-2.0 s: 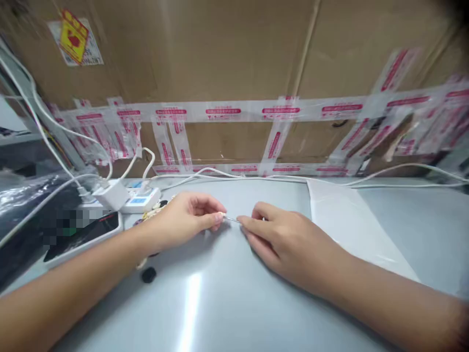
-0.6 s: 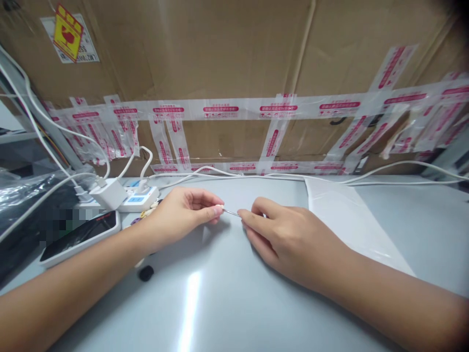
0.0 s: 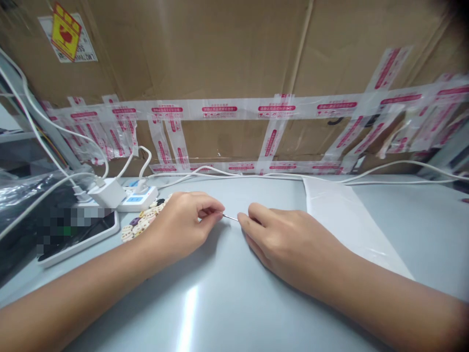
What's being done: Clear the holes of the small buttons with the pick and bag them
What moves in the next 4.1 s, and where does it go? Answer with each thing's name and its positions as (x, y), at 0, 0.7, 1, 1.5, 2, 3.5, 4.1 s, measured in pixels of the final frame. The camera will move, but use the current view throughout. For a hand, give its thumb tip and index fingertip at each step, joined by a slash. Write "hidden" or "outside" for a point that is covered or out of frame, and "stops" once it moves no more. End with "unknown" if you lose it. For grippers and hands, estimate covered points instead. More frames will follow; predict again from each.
small screwdriver pick with red and blue handle: (234, 219) (260, 210) (261, 210) (242, 211) (240, 211) (250, 208) (259, 211)
small cream button: (226, 211) (233, 216) (236, 213) (224, 200) (224, 200) (223, 204) (220, 212)
left hand: (222, 214)/(225, 219) (240, 222)/(239, 219) (242, 218)/(244, 221) (227, 202)/(230, 201) (228, 202)/(230, 201) (230, 205)/(227, 209) (221, 214)/(225, 216)
right hand: (252, 227)/(252, 234) (238, 222)/(242, 230) (240, 216)/(247, 228) (245, 216)/(252, 238) (244, 221)/(263, 242) (252, 215)/(263, 235) (267, 218)/(271, 227)

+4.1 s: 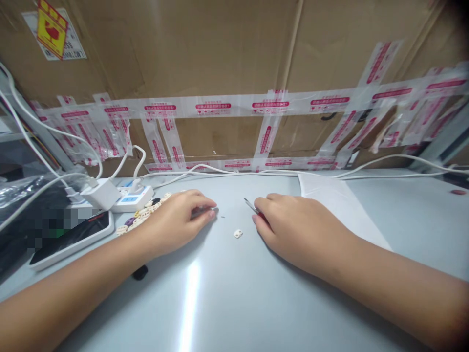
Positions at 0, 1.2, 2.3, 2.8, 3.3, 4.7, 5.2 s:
small cream button: (238, 234) hidden hidden (230, 221) (229, 225) (234, 213) (233, 220)
left hand: (216, 212)/(221, 213) (219, 220)/(214, 232) (219, 218)/(217, 220) (223, 222)/(220, 221) (222, 224)/(219, 222) (223, 213)/(217, 208) (225, 215)/(220, 208)
right hand: (262, 215)/(266, 223) (246, 211)/(239, 217) (236, 219)/(233, 218) (232, 225)/(230, 228) (233, 227)/(227, 230) (232, 219)/(236, 221) (231, 227)/(239, 229)

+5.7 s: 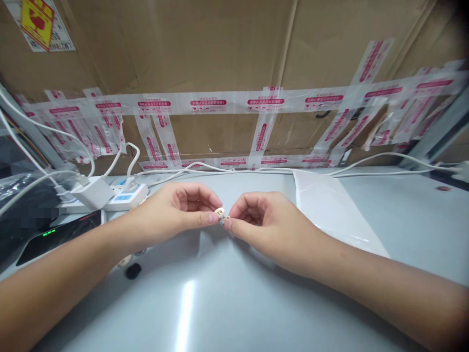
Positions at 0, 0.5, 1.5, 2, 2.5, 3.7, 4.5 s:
small cream button: (219, 212) (222, 213) (225, 200) (226, 202) (224, 202) (222, 210) hidden
small cream button: (224, 221) (227, 219) (228, 203) (227, 204) (226, 203) hidden hidden
left hand: (222, 217)/(220, 213) (223, 217)/(225, 213) (228, 207)/(230, 200) (227, 209)/(232, 207) (224, 207)/(234, 206) (214, 213)/(226, 219) (218, 213)/(230, 210)
right hand: (225, 226)/(232, 229) (223, 223)/(229, 228) (224, 207)/(234, 217) (225, 207)/(232, 217) (224, 206)/(229, 213) (221, 216)/(223, 220) (221, 206)/(225, 216)

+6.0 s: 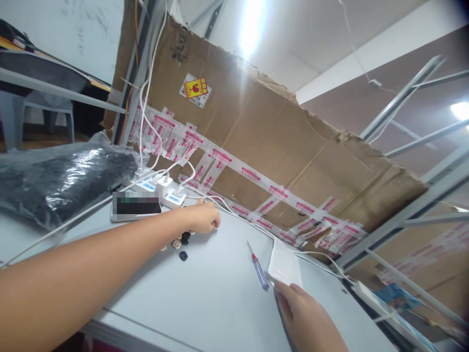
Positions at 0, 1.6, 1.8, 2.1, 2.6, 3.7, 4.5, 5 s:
small screwdriver pick with red and blue handle: (259, 268) (259, 268) (259, 268) (259, 268) (259, 268) (245, 230) (243, 233) (240, 234)
white translucent plastic bag: (285, 267) (288, 262) (304, 248) (300, 257) (288, 280) (296, 268) stops
small cream button: hidden hidden hidden hidden hidden (228, 233) (231, 223) (233, 223)
right hand: (283, 295)/(273, 295) (293, 276)/(286, 269) (325, 250)/(315, 248) unknown

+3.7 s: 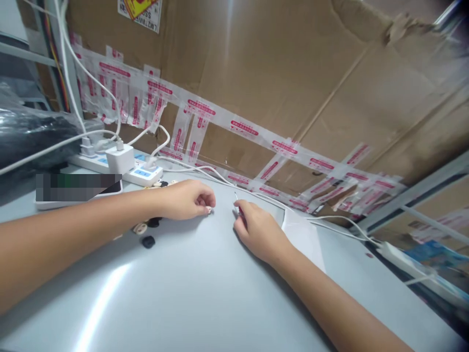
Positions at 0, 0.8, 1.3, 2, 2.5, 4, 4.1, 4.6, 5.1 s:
small screwdriver pick with red and blue handle: (238, 202) (233, 206) (226, 208) (226, 211) (224, 208) (231, 206) (235, 206) (245, 212) (255, 228)
small cream button: (211, 209) (213, 196) (215, 195) (219, 199) hidden (224, 200) (223, 200) hidden hidden
left hand: (209, 212)/(211, 211) (215, 198)/(217, 197) (216, 199)/(217, 191) (220, 202)/(219, 197) (221, 205)/(219, 201) (226, 204)/(223, 203) (226, 204)/(222, 202) (208, 206)/(209, 211) (201, 205)/(205, 211)
right hand: (241, 219)/(233, 208) (232, 211)/(229, 206) (226, 212)/(219, 213) (227, 214)/(216, 217) (233, 224)/(223, 211) (240, 223)/(231, 205) (241, 221)/(233, 206) (249, 214)/(248, 223) (220, 193)/(224, 195)

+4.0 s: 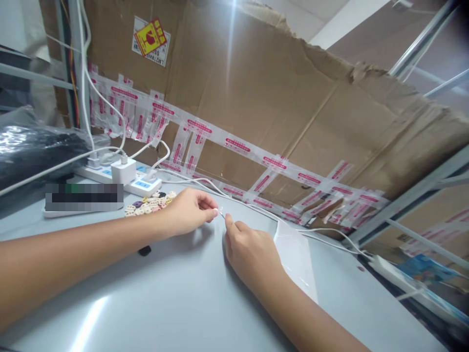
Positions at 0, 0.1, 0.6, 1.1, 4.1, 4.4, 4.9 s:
small screwdriver pick with red and blue handle: (224, 217) (228, 217) (237, 223) (245, 238) (245, 238) hidden hidden
small cream button: hidden hidden (222, 204) hidden hidden hidden (215, 227)
left hand: (219, 214)/(217, 214) (219, 214)/(217, 213) (203, 216)/(205, 221) (197, 215)/(201, 221) (192, 245)/(193, 244) (202, 228)/(202, 231) (212, 225)/(213, 225)
right hand: (233, 233)/(225, 216) (234, 231)/(227, 217) (242, 225)/(241, 233) (216, 204)/(220, 206) (208, 299)/(203, 310) (217, 219)/(224, 221) (209, 227)/(215, 226)

